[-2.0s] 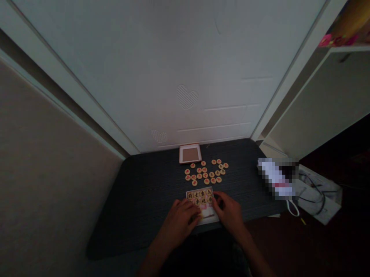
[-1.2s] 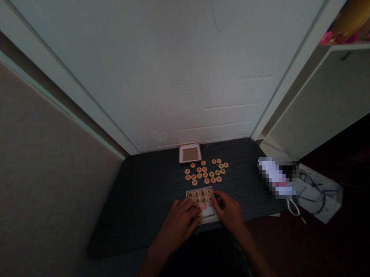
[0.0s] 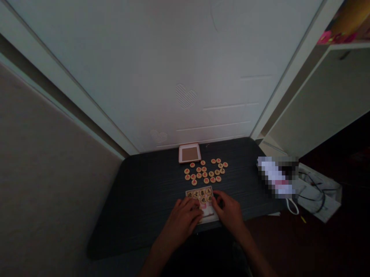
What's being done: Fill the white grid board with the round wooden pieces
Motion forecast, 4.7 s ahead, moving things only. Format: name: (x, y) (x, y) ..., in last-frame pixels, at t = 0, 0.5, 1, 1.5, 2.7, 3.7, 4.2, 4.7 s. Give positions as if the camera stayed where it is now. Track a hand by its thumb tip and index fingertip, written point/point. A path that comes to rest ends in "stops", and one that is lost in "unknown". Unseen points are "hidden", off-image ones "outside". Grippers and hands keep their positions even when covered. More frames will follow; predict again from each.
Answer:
left hand: (201, 217)/(205, 217) (194, 209)/(198, 206) (190, 211)/(188, 209) (189, 209)/(188, 207) (189, 204)/(185, 198) (190, 199)/(182, 191) (180, 195)/(179, 192) (179, 197)/(179, 193)
right hand: (214, 199)/(213, 194) (214, 199)/(213, 193) (204, 213)/(201, 211) (201, 213)/(198, 215) (207, 207)/(202, 204) (210, 204)/(206, 200) (227, 177)/(224, 172) (225, 175)/(221, 169)

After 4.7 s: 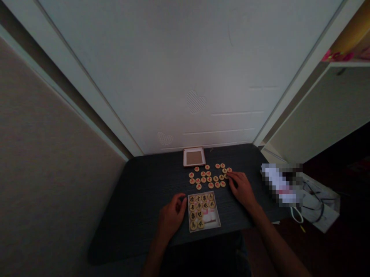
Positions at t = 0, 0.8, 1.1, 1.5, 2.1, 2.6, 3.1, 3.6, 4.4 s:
round wooden piece with black character: (227, 176) (231, 180) (232, 180) (231, 184) (225, 190) stops
right hand: (231, 180)/(226, 175) (231, 185)/(231, 179) (232, 183)/(231, 177) (231, 188)/(229, 180) (225, 194)/(224, 186) (223, 195)/(222, 192) (226, 192)/(224, 190) (227, 192)/(224, 186) (227, 192)/(224, 186)

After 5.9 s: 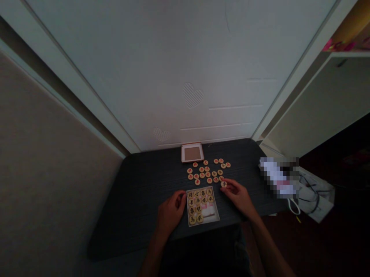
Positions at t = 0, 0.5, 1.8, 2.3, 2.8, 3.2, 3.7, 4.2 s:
round wooden piece with black character: (224, 184) (222, 185) (206, 205) (208, 206) (209, 209) stops
left hand: (185, 197)/(186, 195) (184, 197)/(185, 195) (205, 211)/(206, 204) (208, 212)/(213, 203) (207, 215)/(209, 206) (207, 215)/(209, 206) (187, 202)/(189, 198) (187, 203)/(189, 200)
right hand: (223, 190)/(222, 180) (221, 190)/(220, 181) (209, 204)/(208, 205) (212, 203)/(209, 203) (217, 198)/(214, 199) (213, 206)/(212, 205) (211, 212)/(208, 206) (209, 213)/(206, 208)

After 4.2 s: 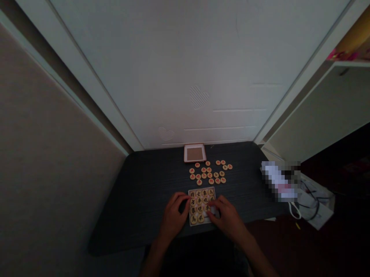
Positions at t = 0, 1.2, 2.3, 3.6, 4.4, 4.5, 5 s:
round wooden piece with black character: (225, 167) (225, 167) (229, 174) (218, 199) (210, 201) stops
left hand: (189, 201)/(191, 199) (189, 201)/(192, 199) (189, 201)/(192, 199) (190, 201)/(191, 199) (212, 204)/(213, 203) (211, 203)/(214, 202) (209, 201)/(215, 197)
right hand: (210, 212)/(207, 207) (217, 200)/(214, 198) (233, 183)/(228, 175) (218, 204)/(215, 196) (214, 210)/(210, 200) stops

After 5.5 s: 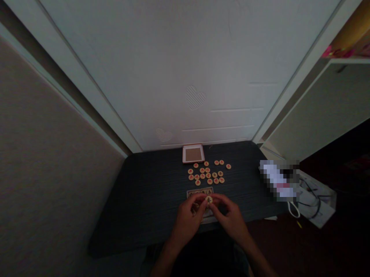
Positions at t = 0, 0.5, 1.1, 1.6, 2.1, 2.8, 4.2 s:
left hand: (207, 201)/(209, 198) (208, 205)/(209, 197) (209, 206)/(210, 200) (208, 206)/(210, 199) (204, 199)/(204, 198) (206, 200)/(203, 197) (215, 209)/(217, 208)
right hand: (211, 206)/(209, 197) (212, 205)/(209, 198) (210, 204)/(209, 203) (213, 201)/(208, 200) (219, 198)/(214, 194) stops

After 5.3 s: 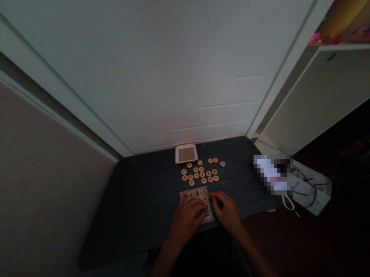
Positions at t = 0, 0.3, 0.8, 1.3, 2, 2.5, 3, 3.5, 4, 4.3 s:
round wooden piece with black character: (209, 173) (209, 173) (209, 173) (209, 173) (208, 174) (209, 169) (208, 169) (210, 170) (215, 193) (215, 193)
left hand: (207, 212)/(209, 211) (207, 212)/(209, 210) (192, 207)/(195, 202) (180, 201)/(183, 196) stops
right hand: (214, 199)/(207, 197) (214, 199)/(207, 196) (213, 199)/(207, 197) (209, 198)/(206, 195) (210, 173)/(208, 172) (208, 168)/(208, 168) (207, 169)/(208, 170) (210, 174)/(208, 166) (216, 198)/(211, 190) (216, 197)/(214, 192)

